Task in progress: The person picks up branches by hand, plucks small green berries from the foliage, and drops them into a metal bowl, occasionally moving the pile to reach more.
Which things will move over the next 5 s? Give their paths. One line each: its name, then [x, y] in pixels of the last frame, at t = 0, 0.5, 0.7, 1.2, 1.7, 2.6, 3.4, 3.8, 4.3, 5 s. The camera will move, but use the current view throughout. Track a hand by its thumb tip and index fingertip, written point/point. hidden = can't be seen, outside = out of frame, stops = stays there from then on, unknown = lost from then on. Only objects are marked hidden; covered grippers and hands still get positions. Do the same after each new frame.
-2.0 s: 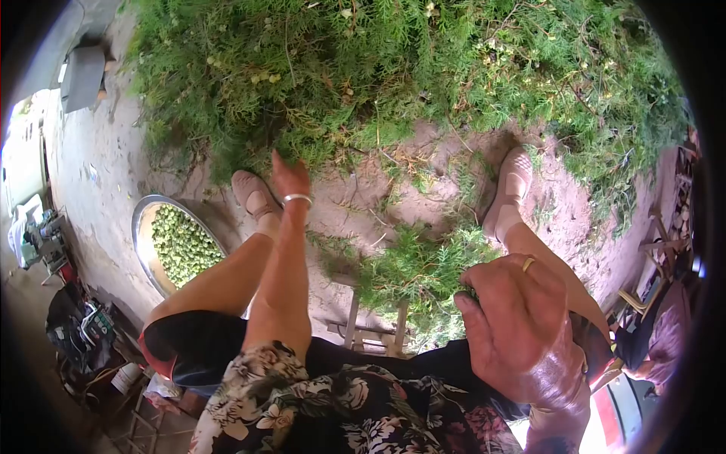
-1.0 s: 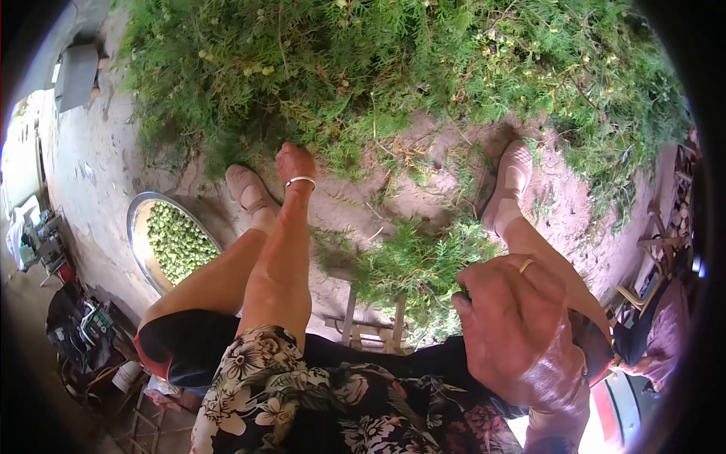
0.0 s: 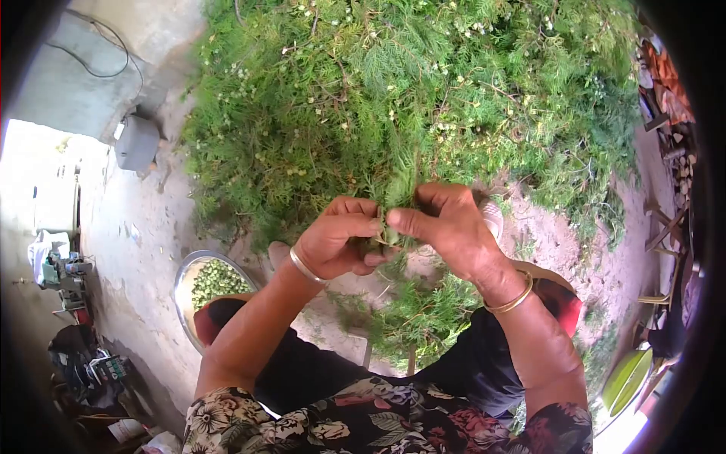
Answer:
small green cypress sprig: [397, 199] [417, 206] [419, 198] [387, 269] [387, 269] [387, 269] [387, 269] hidden hidden hidden
left hand: [376, 222]/[388, 226] [383, 224]/[391, 222] [277, 203]/[286, 203] [197, 263]/[191, 254] [326, 240]/[325, 237] [317, 227]/[317, 229] [325, 207]/[321, 206] [400, 276]/[402, 271] [359, 231]/[356, 224] [363, 248]/[359, 243]
right hand: [399, 216]/[398, 215] [411, 187]/[413, 207] [415, 213]/[427, 217] [409, 249]/[423, 235] [409, 246]/[412, 213] [398, 257]/[396, 220] [401, 260]/[401, 220] [405, 265]/[402, 224] [413, 266]/[405, 221] [426, 263]/[421, 218]

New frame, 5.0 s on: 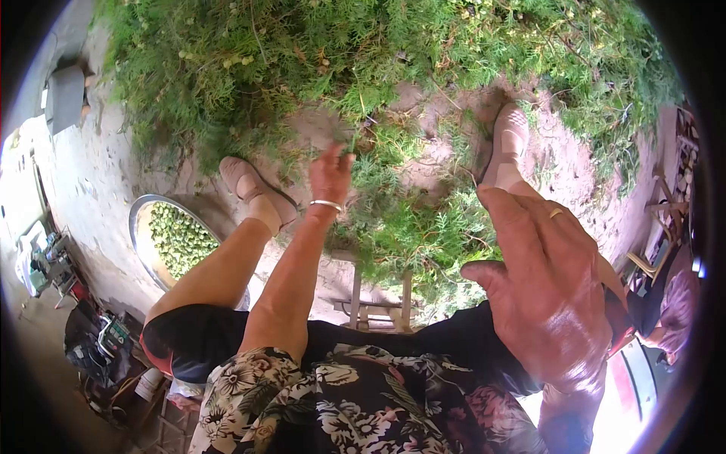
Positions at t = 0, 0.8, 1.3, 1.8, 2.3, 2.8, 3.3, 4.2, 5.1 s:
handful of green berries with leaf bits: hidden hidden [407, 160] [453, 229] [415, 240] [405, 222] [412, 222] hidden hidden
left hand: [344, 159]/[338, 151] [384, 197]/[381, 195] [399, 150]/[411, 150] [286, 61]/[503, 147] [253, 64]/[482, 150] [230, 74]/[460, 109] [394, 189]/[415, 156] [428, 269]/[418, 241] [343, 268]/[342, 258]
right hand: [484, 274]/[493, 191] [500, 274]/[510, 200] [517, 252]/[518, 189] [569, 224]/[583, 202] [505, 266]/[522, 238] [435, 259]/[428, 212] [459, 248]/[445, 209] [668, 196]/[572, 151] [113, 347]/[123, 300]

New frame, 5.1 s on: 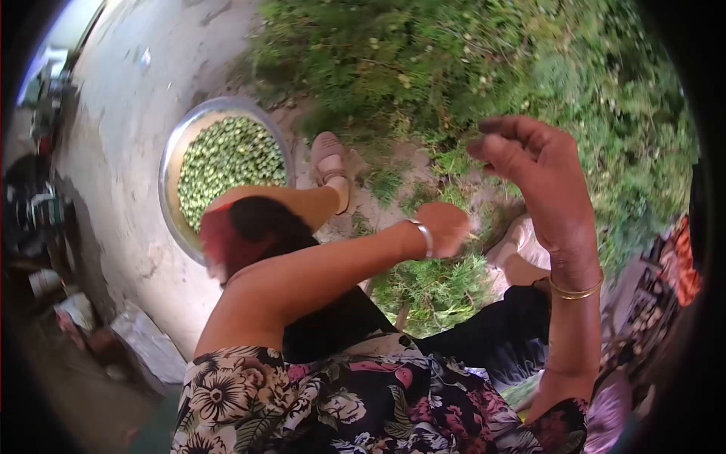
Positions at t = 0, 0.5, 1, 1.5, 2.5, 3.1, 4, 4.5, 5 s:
leafy cypress sprig: hidden [333, 120] [386, 161] [507, 187] [534, 207] [532, 206] [464, 267] hidden hidden
pale green cypress berry: hidden hidden hidden hidden [560, 175] [585, 180] [617, 189] [608, 201] [600, 198]
left hand: [448, 242]/[446, 236] [372, 154]/[357, 131] [394, 163]/[395, 157] [504, 185]/[509, 174] [537, 195]/[546, 193] [530, 213]/[539, 195] [441, 287]/[454, 274] [436, 195]/[439, 191] [437, 193]/[440, 189]
right hand: [488, 139]/[483, 133] [549, 194]/[540, 191] [550, 195]/[545, 189] [570, 184]/[568, 179] [559, 181]/[562, 177] [552, 186]/[549, 197] [627, 195]/[619, 186] [623, 208]/[605, 192] [614, 189]/[594, 190]

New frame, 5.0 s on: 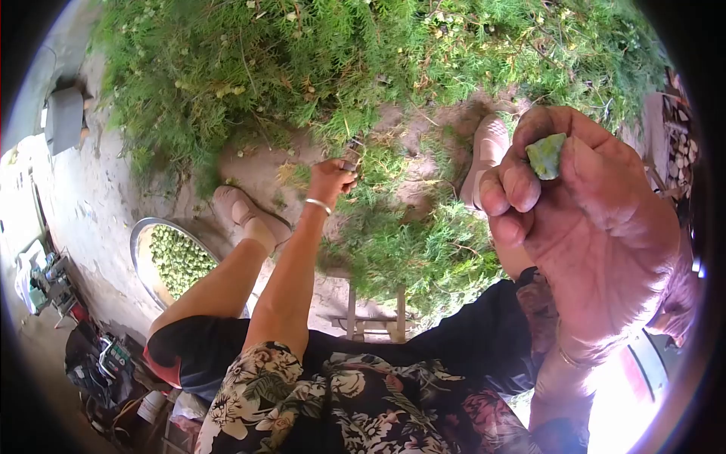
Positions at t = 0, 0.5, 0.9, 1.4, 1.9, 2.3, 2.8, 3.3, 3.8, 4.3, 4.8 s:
pale green cypress berry: [546, 155] [478, 161] [419, 184] [383, 171] [373, 168] [396, 180] hidden hidden hidden hidden hidden
small cluster of green berries: hidden hidden hidden hidden [258, 159] [364, 143] [124, 262] hidden hidden hidden hidden
left hand: [347, 173]/[349, 165] [298, 151]/[288, 148] [243, 172]/[240, 173] [233, 170]/[231, 170] [251, 153]/[254, 147] [337, 132]/[357, 117] [117, 247]/[119, 236] [161, 262]/[161, 258] [239, 206]/[224, 184] [231, 209]/[230, 206] [185, 232]/[177, 223]
right hand: [594, 110]/[524, 124] [487, 142]/[458, 150] [419, 152]/[419, 168] [377, 143]/[390, 160] [366, 161]/[374, 158] [417, 187]/[369, 155] [455, 207]/[428, 156] [373, 166]/[372, 128] [357, 203]/[341, 167] [342, 216]/[330, 182] [338, 224]/[322, 193]

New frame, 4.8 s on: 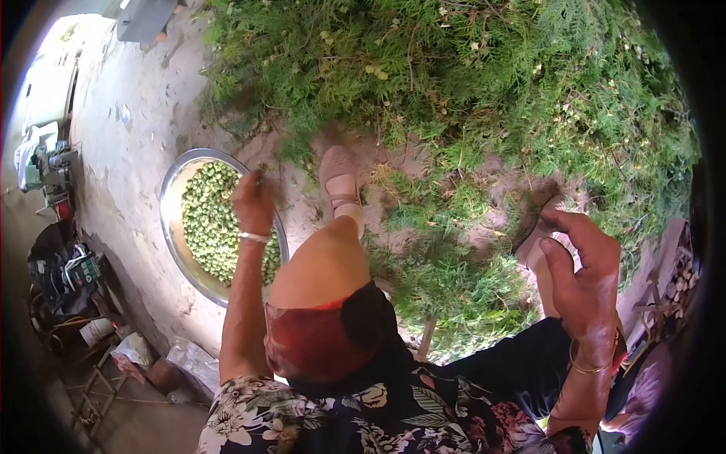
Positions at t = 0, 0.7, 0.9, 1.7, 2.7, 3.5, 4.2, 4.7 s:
small cluster of green berries: hidden [300, 168] [303, 158] [571, 237] hidden hidden hidden hidden
left hand: [265, 184]/[260, 171] [309, 170]/[304, 163] [297, 161]/[302, 149] [597, 203]/[587, 211] [413, 185]/[410, 145] [486, 221]/[489, 191] [577, 35]/[581, 5] [534, 34]/[557, 26]
right hand: [550, 243]/[552, 218] [527, 229]/[526, 204] [534, 232]/[535, 206] [589, 235]/[592, 237] [624, 257]/[630, 237] [644, 276]/[654, 254] [620, 297]/[636, 292] [617, 289]/[633, 282]

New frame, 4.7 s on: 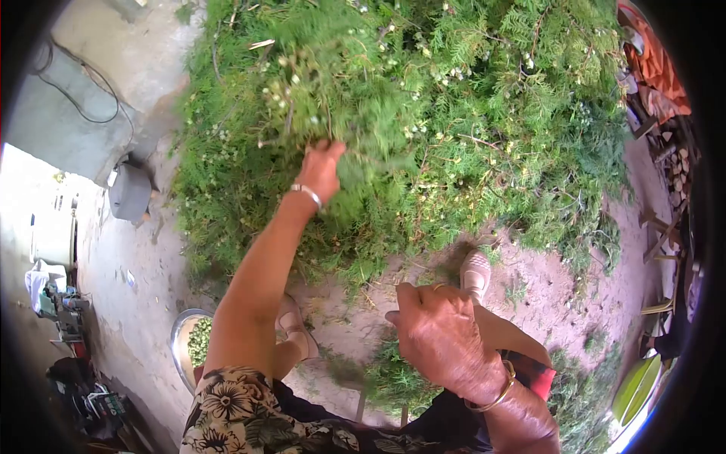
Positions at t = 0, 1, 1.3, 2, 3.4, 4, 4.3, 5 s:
long thin cypress branch with berries: [335, 119] [281, 270] [339, 298] [387, 288] [298, 230] [308, 239] [317, 239] [269, 232]
left hand: [328, 171]/[342, 150] [249, 257]/[255, 231] [290, 278]/[301, 242] [304, 294]/[292, 250] [250, 235]/[264, 232] [274, 241]/[285, 241] [283, 251]/[288, 251] [228, 231]/[241, 230]
right hand: [398, 321]/[411, 309] [359, 262]/[360, 245] [324, 292]/[321, 276] [383, 217]/[361, 241] [334, 273]/[342, 247] [348, 274]/[356, 256] [382, 245]/[391, 241] [435, 206]/[431, 194]

